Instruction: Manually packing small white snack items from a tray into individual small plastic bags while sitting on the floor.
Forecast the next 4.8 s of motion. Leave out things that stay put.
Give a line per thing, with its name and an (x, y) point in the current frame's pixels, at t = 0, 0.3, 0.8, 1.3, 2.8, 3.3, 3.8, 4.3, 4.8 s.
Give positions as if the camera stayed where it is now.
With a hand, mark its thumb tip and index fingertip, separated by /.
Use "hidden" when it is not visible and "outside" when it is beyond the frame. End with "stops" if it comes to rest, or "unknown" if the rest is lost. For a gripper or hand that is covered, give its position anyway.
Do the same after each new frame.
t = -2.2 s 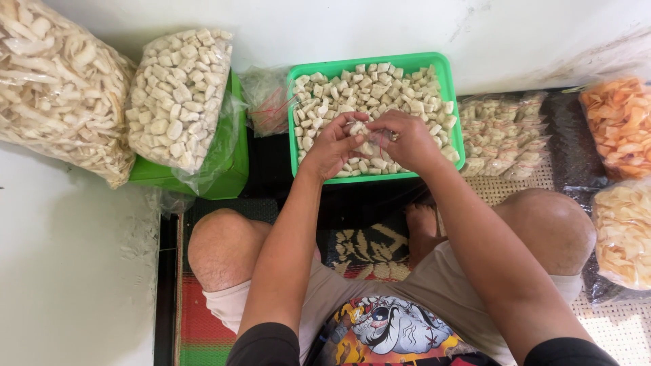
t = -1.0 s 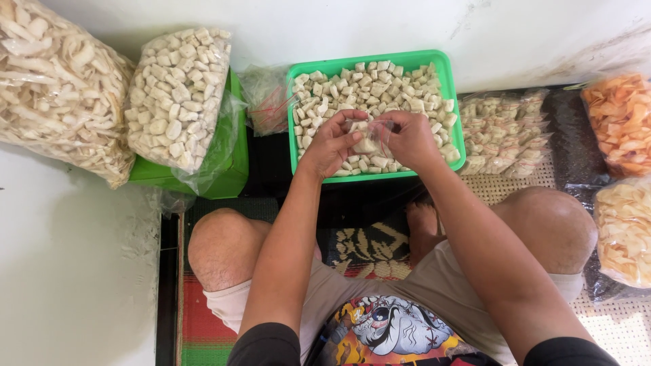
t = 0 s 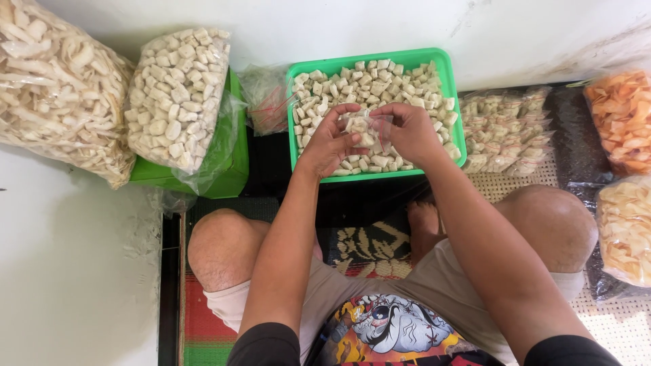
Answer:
small clear zip bag of white snacks: (361, 129) (358, 125) (328, 117) (329, 116) (324, 116) (330, 115) stops
left hand: (361, 137)/(356, 108) (359, 135)/(353, 103) (324, 123)/(312, 102) (324, 124)/(311, 103) (323, 122)/(309, 103) (327, 122)/(314, 104) stops
right hand: (372, 129)/(371, 119) (368, 124)/(368, 108) (368, 144)/(367, 147) (364, 143)/(362, 147) (376, 135)/(368, 137) (394, 131)/(373, 129) (406, 131)/(388, 127) (406, 127)/(396, 128) (393, 125)/(384, 126)

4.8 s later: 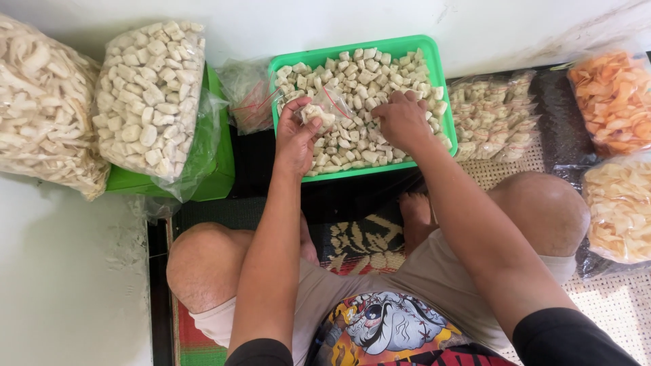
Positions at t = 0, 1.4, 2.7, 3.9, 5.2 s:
small clear zip bag of white snacks: (323, 111) (326, 110) (392, 104) (383, 122) (319, 125)
left hand: (321, 119)/(306, 101) (325, 119)/(310, 101) (399, 116)/(378, 81) (385, 140)/(375, 109) (315, 134)/(304, 118)
right hand: (384, 118)/(375, 119) (373, 120)/(371, 116) (418, 109)/(416, 102) (409, 122)/(409, 125) (366, 132)/(367, 133)

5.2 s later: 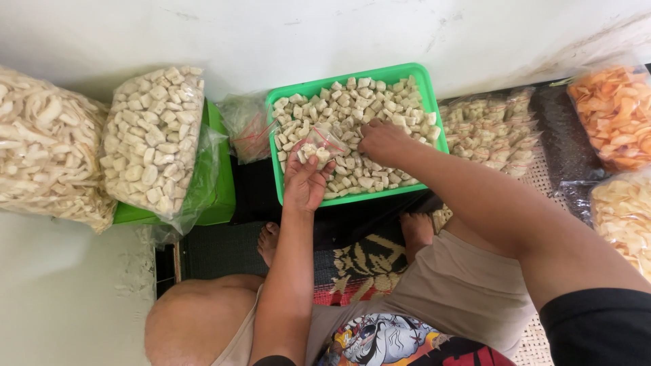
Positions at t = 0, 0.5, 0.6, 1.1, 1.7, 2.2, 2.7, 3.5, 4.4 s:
small clear zip bag of white snacks: (318, 148) (330, 148) (340, 144) (399, 143) (397, 148) (393, 152) (391, 152) (387, 158) (379, 169)
left hand: (315, 158)/(304, 143) (326, 157)/(315, 140) (337, 156)/(325, 138) (393, 157)/(383, 133) (391, 162)/(385, 136) (392, 164)/(386, 139) (383, 160)/(383, 136) (388, 167)/(383, 141) (387, 188)/(384, 151)
right hand: (366, 151)/(367, 152) (377, 140)/(376, 134) (391, 139)/(391, 129) (428, 147)/(428, 138) (429, 155)/(430, 145) (419, 158)/(410, 152) (417, 159)/(412, 155) (418, 151)/(404, 160) (404, 157)/(385, 165)

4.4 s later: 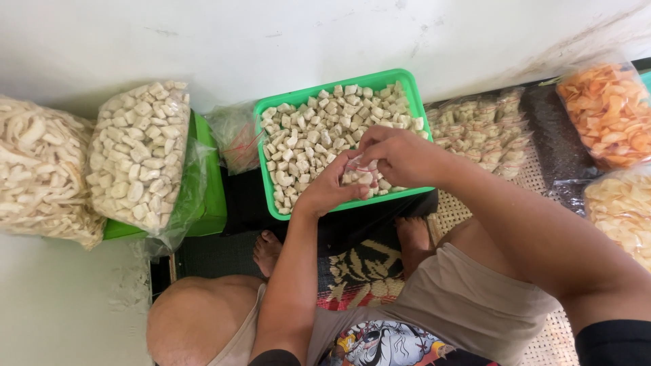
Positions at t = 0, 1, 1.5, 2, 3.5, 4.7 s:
small clear zip bag of white snacks: (359, 174) (340, 163) (315, 157) stops
left hand: (369, 192)/(364, 156) (357, 176)/(349, 148) (331, 162)/(321, 142) (330, 165)/(317, 145) stops
right hand: (382, 161)/(364, 170) (364, 153)/(342, 162) (373, 146)/(367, 149) (372, 143)/(369, 145) (349, 153)/(343, 144) (349, 147)/(347, 145)

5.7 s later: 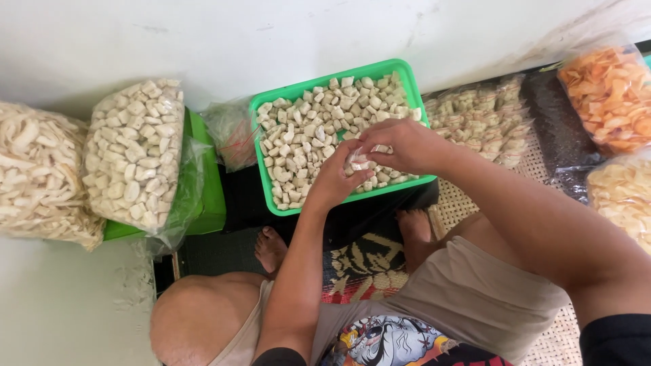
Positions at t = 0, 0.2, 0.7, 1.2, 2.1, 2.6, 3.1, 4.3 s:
small clear zip bag of white snacks: (359, 161) (362, 161) (360, 159) (363, 159) (362, 159) (362, 160) (357, 163) (323, 153)
left hand: (377, 173)/(364, 144) (381, 177)/(370, 143) (379, 174)/(367, 136) (374, 175)/(365, 135) (375, 178)/(364, 138) (375, 181)/(364, 139) (372, 181)/(364, 140) (345, 165)/(323, 135)
right hand: (369, 159)/(365, 154) (375, 158)/(373, 156) (375, 157)/(376, 151) (371, 154)/(372, 148) (380, 147)/(372, 156) (375, 155)/(375, 159) (378, 160)/(373, 163) (387, 145)/(379, 148)

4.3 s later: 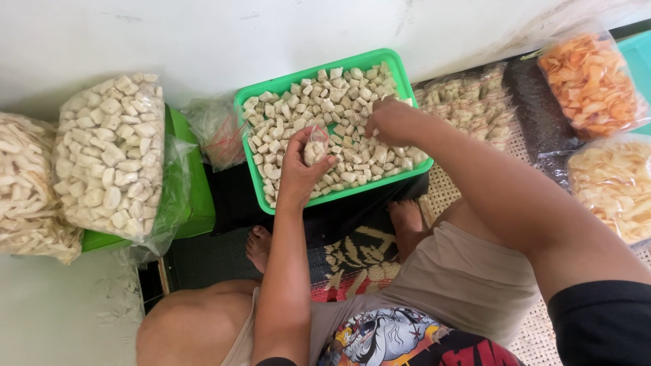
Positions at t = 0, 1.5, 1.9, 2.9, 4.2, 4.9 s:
small clear zip bag of white snacks: (316, 147) (316, 151) (313, 151) (361, 152) (344, 151) (350, 165)
left hand: (340, 159)/(315, 129) (338, 163)/(313, 133) (334, 164)/(311, 134) (383, 168)/(363, 131) (355, 164)/(342, 132) (355, 179)/(350, 142)
right hand: (379, 138)/(371, 141) (360, 128)/(353, 124) (356, 131)/(354, 127) (378, 156)/(370, 146) (359, 153)/(360, 148) (373, 151)/(357, 158)

